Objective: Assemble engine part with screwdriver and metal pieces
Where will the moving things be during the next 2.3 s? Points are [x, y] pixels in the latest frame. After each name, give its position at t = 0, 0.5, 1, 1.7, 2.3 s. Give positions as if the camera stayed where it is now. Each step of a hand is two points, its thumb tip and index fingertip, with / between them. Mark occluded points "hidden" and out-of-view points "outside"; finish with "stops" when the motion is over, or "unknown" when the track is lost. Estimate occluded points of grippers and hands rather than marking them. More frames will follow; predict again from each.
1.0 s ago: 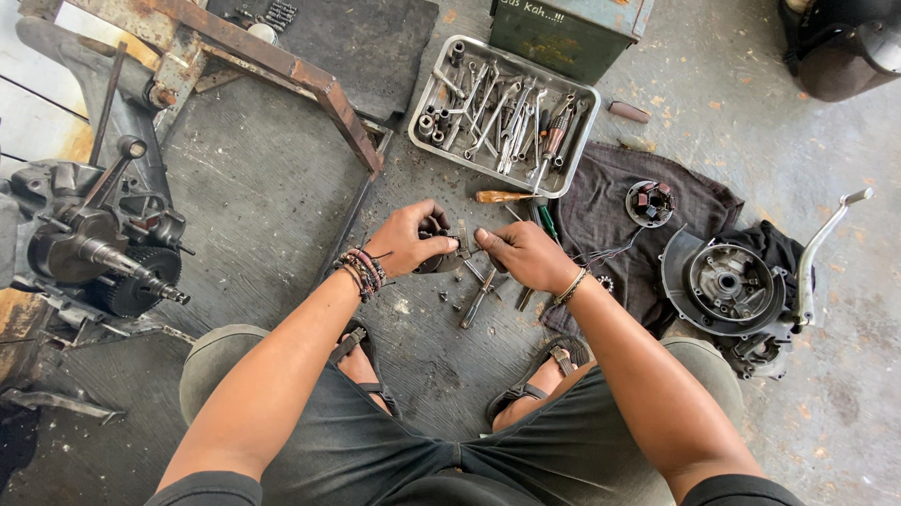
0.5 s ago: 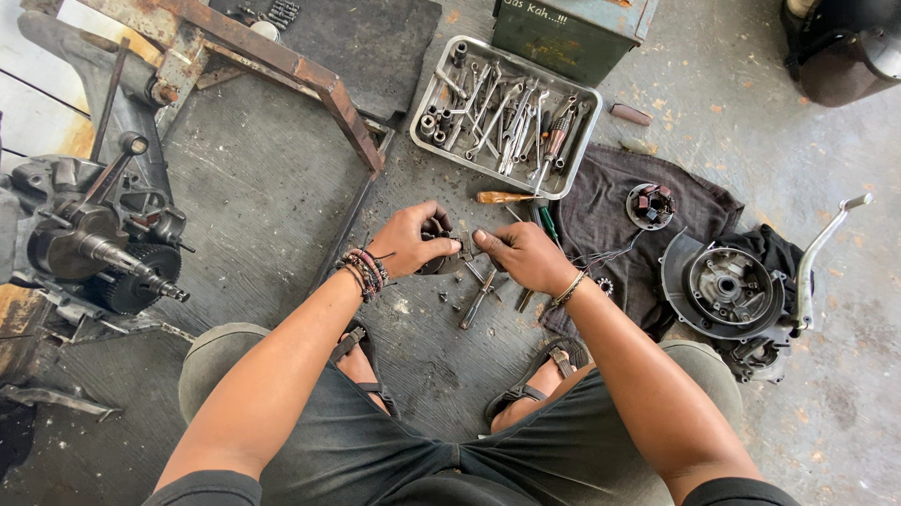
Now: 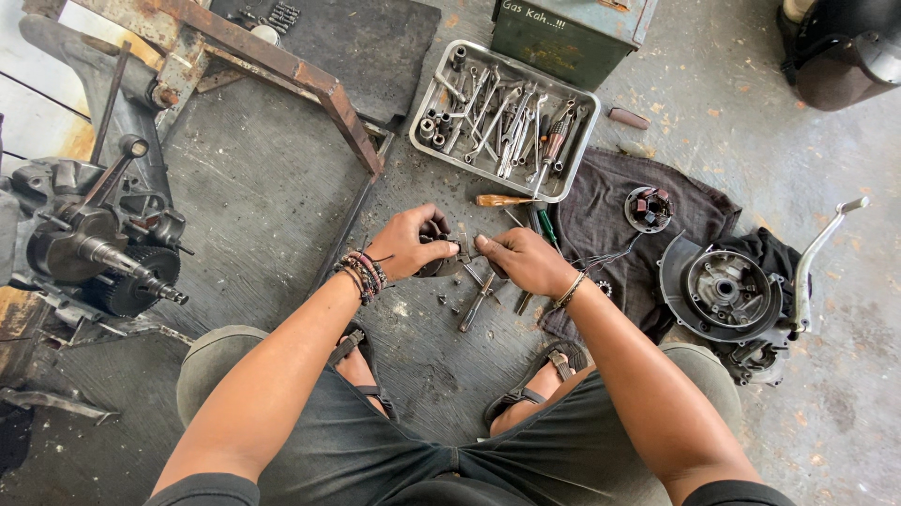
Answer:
right hand: [479, 236]/[507, 271] [476, 231]/[488, 261] [475, 240]/[484, 252] [476, 232]/[493, 265] [471, 235]/[492, 266]

